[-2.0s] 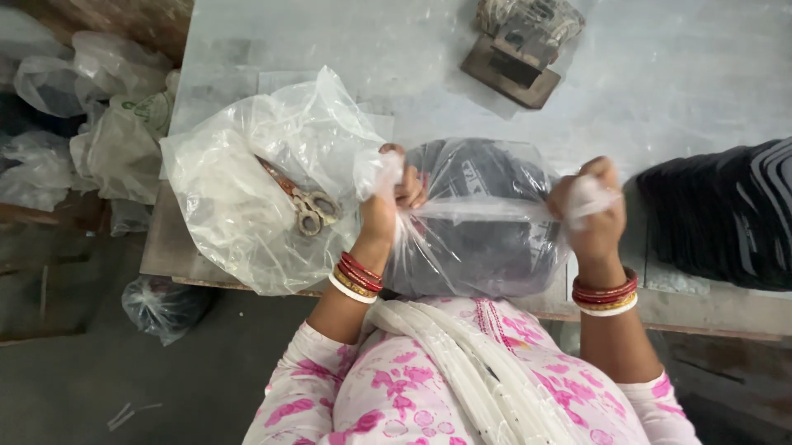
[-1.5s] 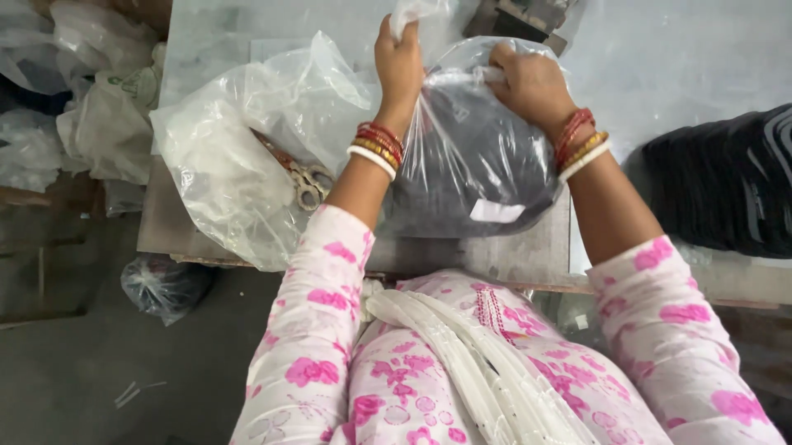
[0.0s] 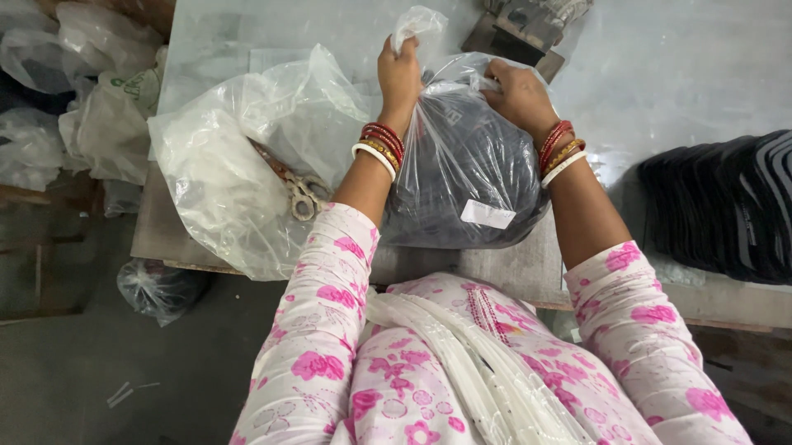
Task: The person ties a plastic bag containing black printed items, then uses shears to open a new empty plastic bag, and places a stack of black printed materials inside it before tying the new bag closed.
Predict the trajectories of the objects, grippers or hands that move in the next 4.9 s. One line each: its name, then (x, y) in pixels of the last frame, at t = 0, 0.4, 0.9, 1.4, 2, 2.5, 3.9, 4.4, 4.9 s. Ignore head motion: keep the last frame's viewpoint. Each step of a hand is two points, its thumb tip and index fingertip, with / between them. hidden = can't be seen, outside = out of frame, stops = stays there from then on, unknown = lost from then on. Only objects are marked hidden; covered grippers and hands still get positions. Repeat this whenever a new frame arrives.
clear bag filled with black printed items: (470, 158) (475, 188) (471, 211) (467, 220) (470, 212) (469, 212) (464, 211) stops
left hand: (411, 36)/(414, 33) (362, 88)/(384, 106) (436, 132)/(445, 127) (490, 208)/(493, 148) (486, 155)/(508, 173) (485, 195)/(490, 191) (512, 226)/(525, 181) (502, 219)/(510, 211) (475, 223)/(487, 220)
right hand: (482, 91)/(490, 75) (603, 113)/(582, 111) (514, 198)/(509, 177) (465, 172)/(462, 158) (523, 179)/(517, 174) (513, 142)/(474, 167) (515, 206)/(515, 207) (519, 199)/(513, 199) (483, 256)/(486, 244)

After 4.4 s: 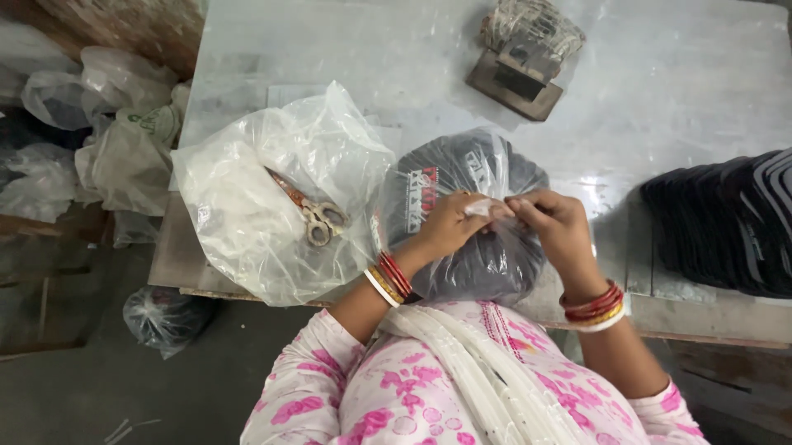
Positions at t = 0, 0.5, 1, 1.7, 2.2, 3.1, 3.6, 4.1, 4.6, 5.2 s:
clear bag filled with black printed items: (468, 215) (466, 211) (458, 212) (452, 213) (459, 194) (317, 341) outside (6, 326) (1, 184) (1, 184)
left hand: (501, 224)/(508, 216) (475, 229)/(486, 225) (476, 200)/(482, 188) (480, 206)/(475, 196) (464, 269)/(448, 279) (287, 392)/(283, 389) outside outside outside (128, 405)/(126, 403)
right hand: (517, 205)/(511, 205) (483, 259)/(486, 248) (510, 171)/(485, 190) (491, 163)/(506, 176) (467, 200)/(475, 152) (370, 296)/(362, 279) (210, 339)/(204, 336) (148, 274)/(146, 273) (149, 367)/(150, 362) (293, 338)/(295, 332)

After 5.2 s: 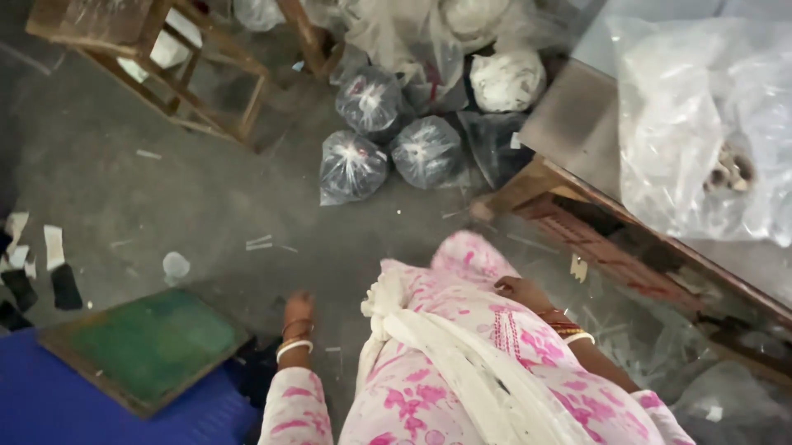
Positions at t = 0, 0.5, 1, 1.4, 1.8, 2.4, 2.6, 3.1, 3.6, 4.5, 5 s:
rusty metal shears: (728, 163) (728, 163) (728, 163) (728, 163) (554, 80) (602, 98) (576, 120) (721, 126) outside (563, 111) (738, 94)
large clear plastic bag: (705, 130) (705, 130) (705, 130) (705, 130) (705, 130) (595, 72) (592, 87) (695, 80) (767, 85) outside outside
crumpled bundle of translucent plastic bags: (668, 130) (668, 130) (668, 130) (668, 130) (668, 130) (668, 130) (668, 130) (668, 130) (587, 112) outside outside
left hand: (314, 291)/(309, 288) (380, 277)/(376, 278) (440, 231)/(435, 238) (567, 163)/(572, 150) (534, 103)/(514, 92) (569, 142)/(559, 94) (557, 150)/(532, 122) (693, 172)/(668, 146) (778, 231)/(784, 209) (543, 137)/(527, 118) (750, 172)/outside
right hand: (498, 292)/(496, 285) (549, 308)/(548, 300) (606, 341)/(606, 334) (626, 298)/(626, 288) (674, 275)/(673, 267) (646, 156)/(653, 158) (710, 149)/(684, 154) (679, 223)/(665, 196) (635, 118)/(617, 81) outside outside

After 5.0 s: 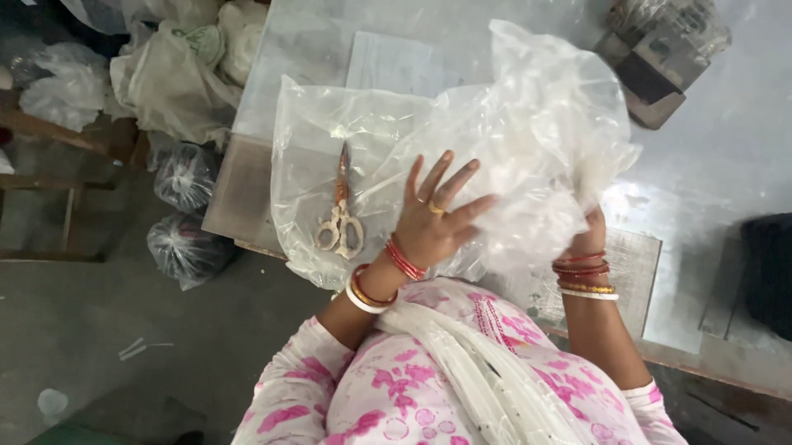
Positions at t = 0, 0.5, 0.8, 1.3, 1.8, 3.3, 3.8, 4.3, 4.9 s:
rusty metal shears: (342, 208) (342, 208) (342, 208) hidden hidden hidden (369, 178) (347, 162) (348, 108)
crumpled bundle of translucent plastic bags: (551, 148) (498, 126) (446, 130) (417, 129) (389, 165) (459, 171) (488, 72) (499, 37) (502, 47)
left hand: (473, 225)/(476, 189) (367, 173)/(381, 167) (360, 190)/(355, 173) (383, 210)/(347, 180) (424, 164)/(462, 140) (407, 198)/(461, 166) (377, 198)/(357, 182) (357, 181)/(343, 169) (452, 60)/(455, 23)
right hand: (596, 194)/(575, 164) (691, 155)/(652, 119) (511, 195)/(558, 135) (483, 172)/(482, 143) (387, 303)/(353, 286) (518, 239)/(557, 167) unknown

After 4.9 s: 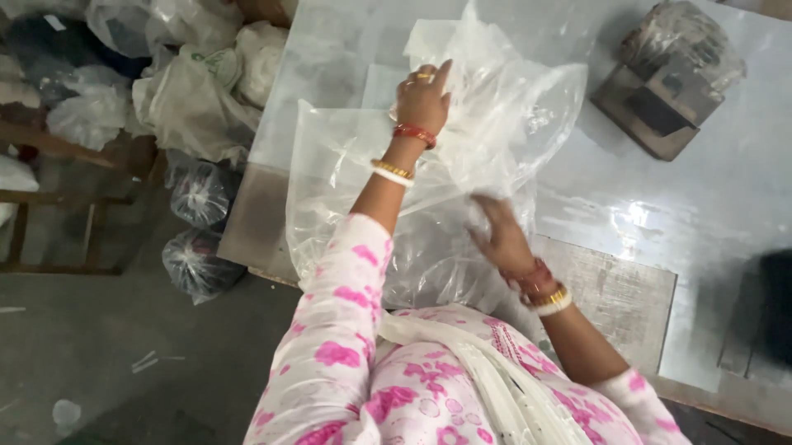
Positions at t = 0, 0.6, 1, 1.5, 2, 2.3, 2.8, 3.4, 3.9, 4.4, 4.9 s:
rusty metal shears: (341, 152) (342, 93) stops
large clear plastic bag: (415, 208) (473, 221) (424, 208) (498, 227) (501, 239) (501, 238) (538, 202) (515, 215) (528, 221) (544, 212) (566, 183)
crumpled bundle of translucent plastic bags: (489, 99) (395, 76) stops
left hand: (447, 100)/(450, 66) (430, 243)/(423, 223) (538, 261)/(513, 205) (555, 262)/(568, 250) (385, 234)/(378, 220) (463, 237)/(444, 168) (462, 247)/(469, 218) (415, 196)/(421, 172) (419, 174)/(429, 155) (446, 160)/(455, 157) (464, 132)/(453, 110)
right hand: (469, 236)/(468, 205) (596, 279)/(596, 272) (486, 341)/(478, 329) (580, 264)/(576, 249) (650, 234)/(644, 229) (589, 245)/(579, 232) (679, 226)/(675, 212) (588, 320)/(596, 300) (645, 287)/(652, 275) (622, 245)/(687, 208) (651, 197)/(635, 207)

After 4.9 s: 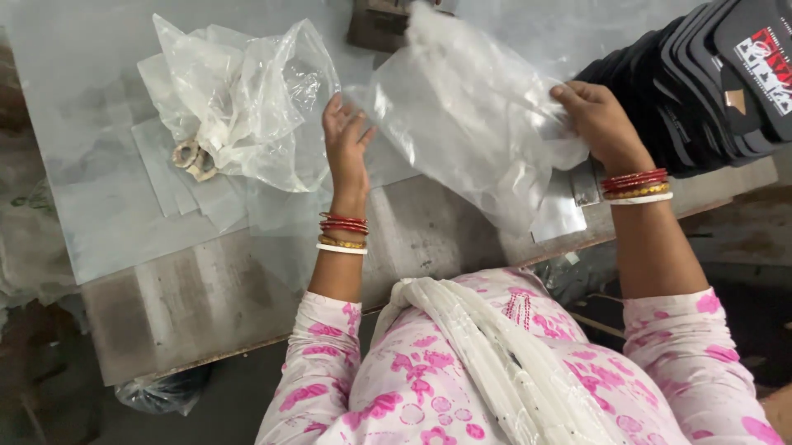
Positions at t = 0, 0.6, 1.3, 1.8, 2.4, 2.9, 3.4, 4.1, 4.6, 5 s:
large clear plastic bag: (476, 117) (510, 130) (469, 141) (509, 135) (472, 119) (429, 100) (452, 129) (451, 150) (536, 144) (492, 181)
left hand: (358, 118)/(339, 101) (425, 161)/(409, 127) (364, 174)/(369, 161) (408, 230)/(419, 214) (278, 83)/(289, 67) (399, 153)/(379, 136) (350, 198)/(334, 194) (483, 133)/(486, 87) (435, 181)/(428, 121) (386, 190)/(395, 183)
right hand: (555, 92)/(546, 108) (615, 145)/(597, 144) (587, 195)/(600, 169) (638, 180)/(655, 150) (645, 95)/(683, 31) (492, 166)/(500, 149) (581, 179)/(577, 176) (483, 267)/(461, 259) (637, 181)/(629, 177) (591, 202)/(591, 188)

